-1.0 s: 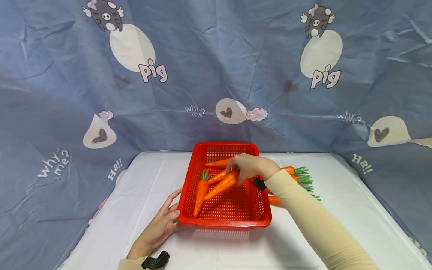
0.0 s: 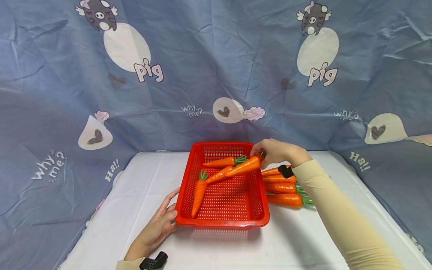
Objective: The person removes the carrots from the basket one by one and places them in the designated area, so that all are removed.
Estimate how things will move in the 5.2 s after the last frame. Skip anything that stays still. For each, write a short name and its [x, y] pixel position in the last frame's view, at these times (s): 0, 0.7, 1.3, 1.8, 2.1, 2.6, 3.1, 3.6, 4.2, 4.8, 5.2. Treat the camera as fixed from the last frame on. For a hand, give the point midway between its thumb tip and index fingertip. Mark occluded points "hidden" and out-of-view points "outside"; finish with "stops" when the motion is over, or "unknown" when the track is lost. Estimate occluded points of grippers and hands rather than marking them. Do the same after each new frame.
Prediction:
orange toy carrot: [246, 166] [271, 159] [288, 160] [303, 164] [314, 167] [321, 170] [328, 174] [335, 177] [328, 177] [326, 177] [324, 177]
right hand: [252, 164] [276, 160] [293, 162] [308, 167] [319, 170] unknown

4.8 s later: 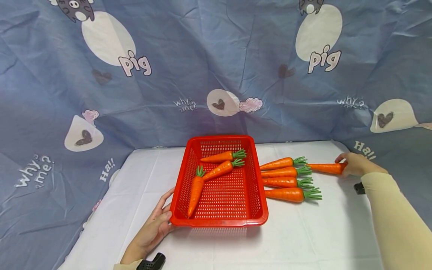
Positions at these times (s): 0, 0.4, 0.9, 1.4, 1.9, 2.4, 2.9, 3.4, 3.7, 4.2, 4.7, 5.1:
right hand: [337, 171] [335, 170] [335, 171] [333, 170] [329, 169] [330, 172] [330, 168] [330, 161] [326, 157] [310, 150] [285, 148] [263, 154]

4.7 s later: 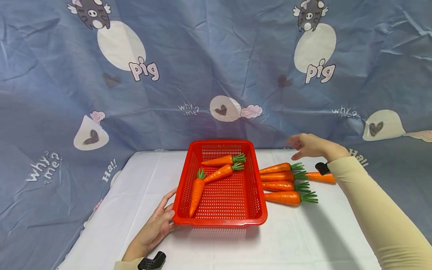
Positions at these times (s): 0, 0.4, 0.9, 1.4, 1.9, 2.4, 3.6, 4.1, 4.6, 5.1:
orange toy carrot: [196, 195] [196, 195] [196, 195] [196, 195] [196, 195] [196, 195] [197, 195] [196, 195] [199, 192] [204, 186]
right hand: [283, 153] [262, 158] [242, 162] [224, 168] [207, 177] [197, 184] [194, 189] [196, 188] [201, 186] [209, 181]

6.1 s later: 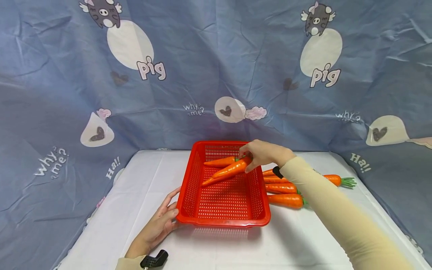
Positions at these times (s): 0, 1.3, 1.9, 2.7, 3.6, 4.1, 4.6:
orange toy carrot: [229, 172] [272, 156] [292, 156] [319, 168] [337, 183] [344, 190] hidden
right hand: [238, 168] [276, 159] [297, 160] [323, 172] [344, 188] [351, 194] unknown

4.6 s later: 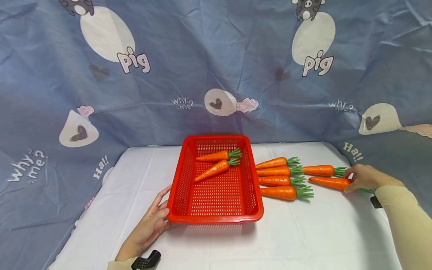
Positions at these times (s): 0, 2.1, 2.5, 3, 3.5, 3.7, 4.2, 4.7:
orange toy carrot: hidden [326, 183] [317, 178] stops

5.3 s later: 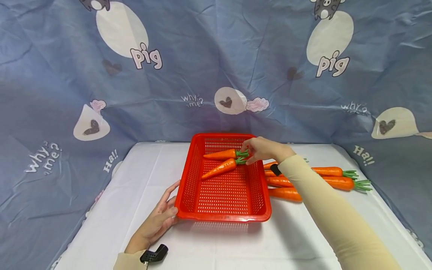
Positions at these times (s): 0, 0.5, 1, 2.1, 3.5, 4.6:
orange toy carrot: [223, 167] [223, 167] [222, 168] [224, 175] [218, 184] [220, 183]
right hand: [240, 159] [233, 160] [226, 162] [216, 162] [222, 181] [226, 181]

